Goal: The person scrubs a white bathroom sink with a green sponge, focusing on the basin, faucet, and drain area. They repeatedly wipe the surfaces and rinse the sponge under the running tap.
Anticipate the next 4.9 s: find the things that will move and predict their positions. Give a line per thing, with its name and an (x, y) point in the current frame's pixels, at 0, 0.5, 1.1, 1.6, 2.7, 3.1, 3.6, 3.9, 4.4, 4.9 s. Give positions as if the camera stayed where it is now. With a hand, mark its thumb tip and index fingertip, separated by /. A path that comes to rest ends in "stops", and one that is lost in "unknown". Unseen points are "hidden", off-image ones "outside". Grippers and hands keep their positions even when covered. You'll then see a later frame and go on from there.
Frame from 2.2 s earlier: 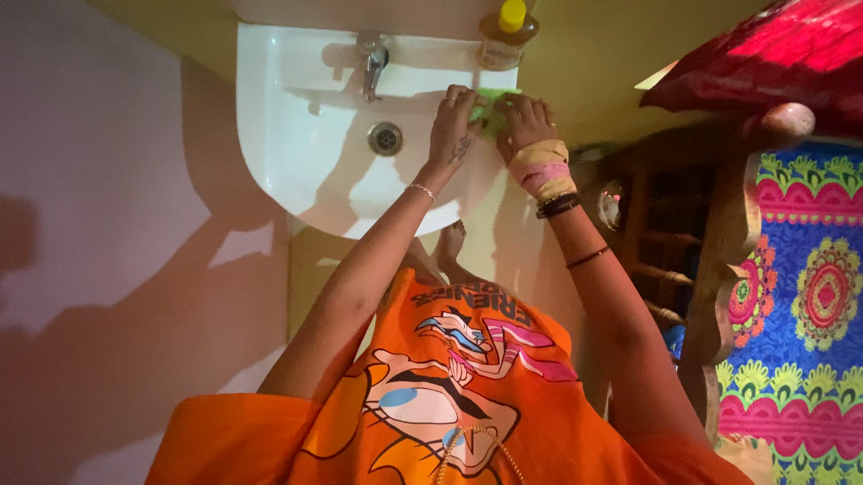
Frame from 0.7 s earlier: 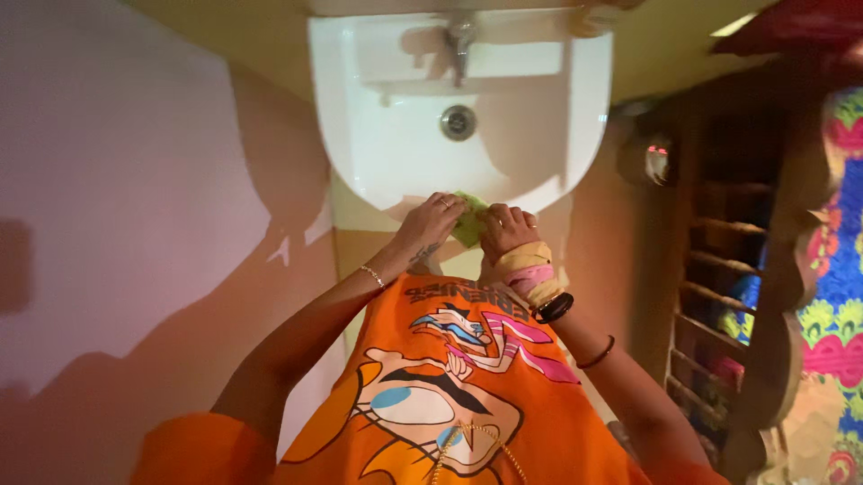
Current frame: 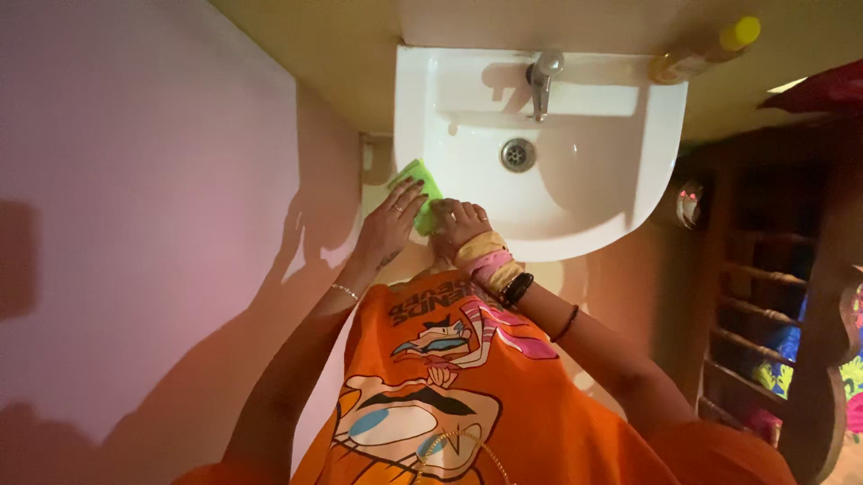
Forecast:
green sponge: (419, 194) (417, 85) (419, 52) (421, 170) (461, 233) (511, 236) (601, 177) (605, 117) (582, 85) (574, 170)
left hand: (412, 216)/(422, 197) (409, 109)/(413, 88) (415, 74)/(420, 50) (419, 187)/(422, 165) (462, 251)/(465, 230) (518, 248)/(512, 231) (585, 193)/(583, 174) (583, 134)/(582, 117) (574, 110)/(572, 89) (572, 189)/(562, 167)
right hand: (437, 237)/(435, 202) (428, 128)/(431, 92) (434, 91)/(435, 56) (440, 201)/(436, 172) (496, 252)/(483, 227) (550, 248)/(534, 227) (618, 195)/(611, 171) (620, 132)/(616, 111) (593, 101)/(589, 82) (588, 181)/(582, 160)

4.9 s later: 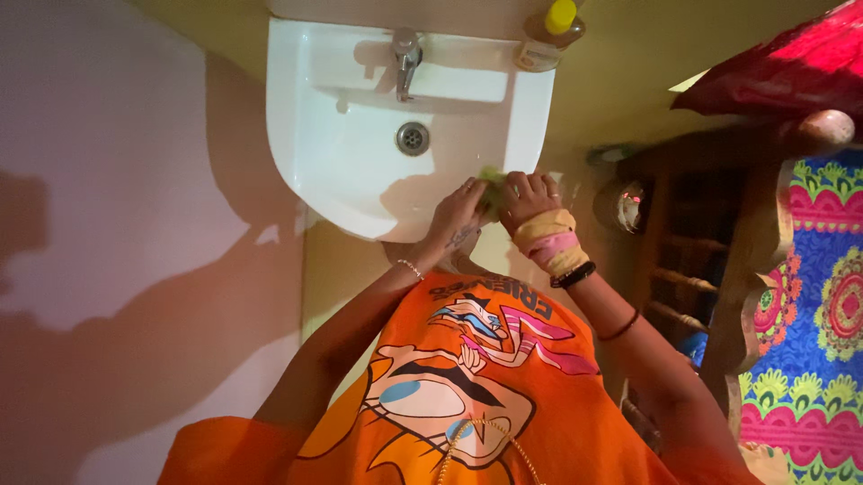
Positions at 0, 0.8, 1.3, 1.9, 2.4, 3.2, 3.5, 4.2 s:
green sponge: (494, 193) (396, 239) (351, 181) (356, 159) (455, 237) (505, 146) (492, 116) (453, 191)
left hand: (494, 210)/(486, 187) (394, 255)/(396, 233) (348, 210)/(349, 206) (354, 183)/(353, 182) (431, 242)/(436, 234) (510, 177)/(500, 143) (514, 184)/(500, 128) (455, 215)/(457, 206)
right hand: (502, 207)/(498, 185) (423, 264)/(414, 244) (371, 235)/(362, 211) (370, 218)/(361, 191) (459, 226)/(462, 208) (513, 173)/(518, 136) (502, 148)/(499, 120) (477, 218)/(470, 203)

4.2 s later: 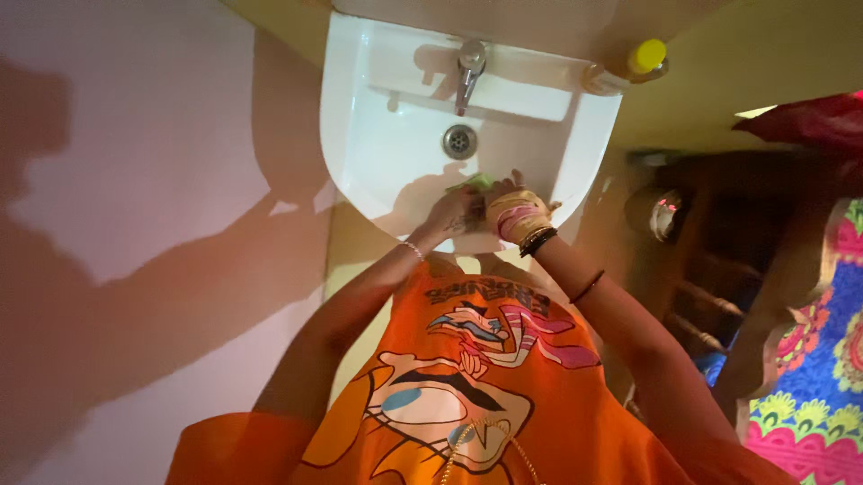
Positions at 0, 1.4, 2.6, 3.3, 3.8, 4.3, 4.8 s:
green sponge: (477, 189) (559, 178) (540, 193) (381, 128) (458, 143) (545, 148) (419, 121)
left hand: (476, 212)/(479, 204) (534, 203)/(557, 187) (517, 215)/(535, 210) (375, 177)/(382, 139) (444, 155)/(464, 133) (520, 162)/(543, 140) (383, 115)/(409, 92)
right hand: (499, 218)/(494, 202) (540, 258)/(520, 211) (516, 251)/(528, 215) (444, 240)/(430, 211) (467, 217)/(471, 198) (496, 218)/(502, 201) (461, 212)/(465, 193)

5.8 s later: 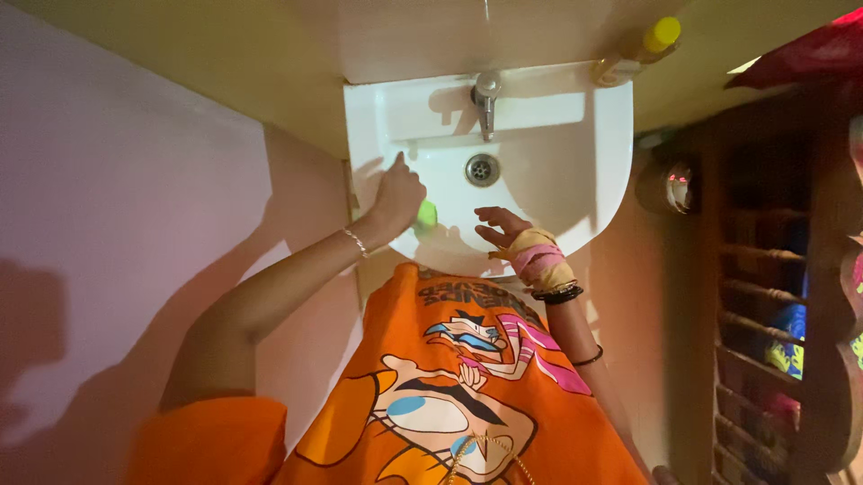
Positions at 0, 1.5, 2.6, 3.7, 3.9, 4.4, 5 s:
green sponge: (423, 214) (426, 129) (491, 129) (427, 140) (424, 146) (439, 130) (474, 112)
left hand: (404, 199)/(407, 200) (415, 151)/(421, 135) (468, 156)/(496, 132) (421, 174)/(437, 141) (418, 190)/(416, 147) (445, 157)/(423, 117) (477, 143)/(470, 108)
right hand: (481, 231)/(477, 215) (431, 184)/(436, 144) (509, 199)/(514, 174) (513, 218)/(515, 195) (497, 225)/(491, 201) (488, 207)/(487, 188) (501, 171)/(506, 140)

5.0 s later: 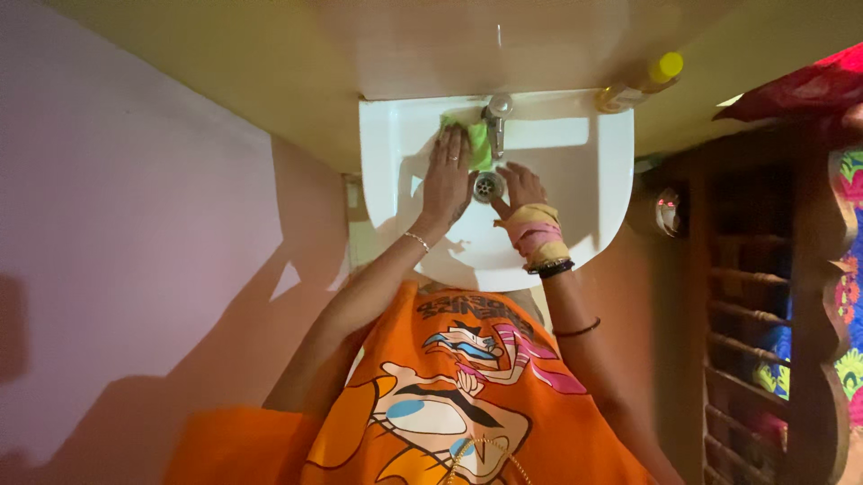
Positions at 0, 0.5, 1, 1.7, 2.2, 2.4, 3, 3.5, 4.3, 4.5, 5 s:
green sponge: (468, 140) (479, 143) (465, 134) (478, 103) (486, 119) (503, 131) (551, 134) (546, 178) (518, 249) (505, 257) (491, 246)
left hand: (470, 170)/(464, 136) (492, 175)/(474, 140) (494, 164)/(459, 133) (492, 128)/(467, 103) (493, 130)/(486, 107) (502, 144)/(507, 121) (533, 148)/(550, 123) (526, 197)/(543, 176) (506, 240)/(523, 233) (507, 261)/(510, 250) (483, 245)/(486, 237)
right hand: (493, 199)/(499, 169) (498, 191)/(504, 158) (501, 185)/(506, 156) (502, 174)/(501, 148) (542, 184)/(544, 161) (545, 186)/(547, 163) (557, 186)/(561, 157) (552, 226)/(552, 205) (537, 279)/(520, 262) (516, 291)/(501, 272) (491, 295)/(476, 278)

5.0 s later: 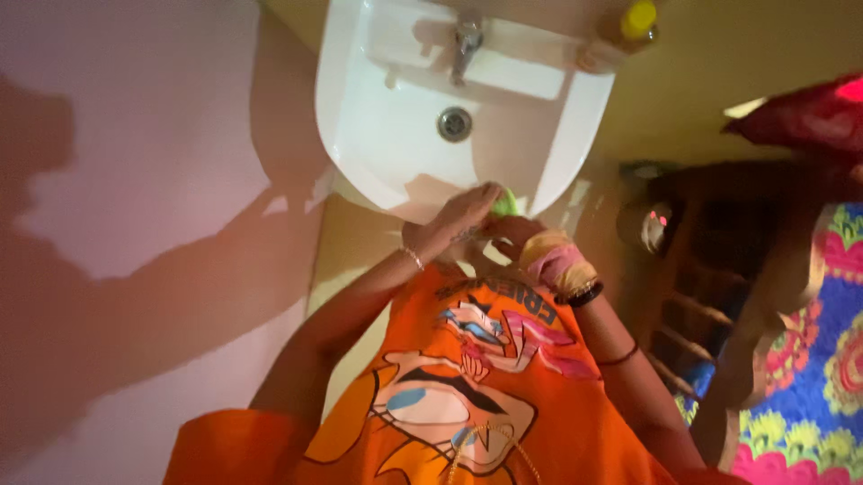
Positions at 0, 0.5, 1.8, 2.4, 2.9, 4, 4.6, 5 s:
green sponge: (502, 206) (469, 207) (395, 146) (406, 77) (457, 39) (437, 45) (492, 47) (479, 48)
left hand: (492, 205)/(497, 197) (466, 209)/(471, 204) (387, 166)/(401, 144) (408, 101)/(417, 77) (458, 61)/(471, 42) (435, 76)/(449, 43) (479, 76)/(503, 54) (477, 81)/(493, 51)
right hand: (494, 255)/(483, 234) (473, 244)/(463, 220) (412, 186)/(412, 161) (419, 126)/(420, 88) (457, 98)/(465, 56) (445, 100)/(453, 61) (483, 111)/(494, 80) (479, 105)/(490, 80)

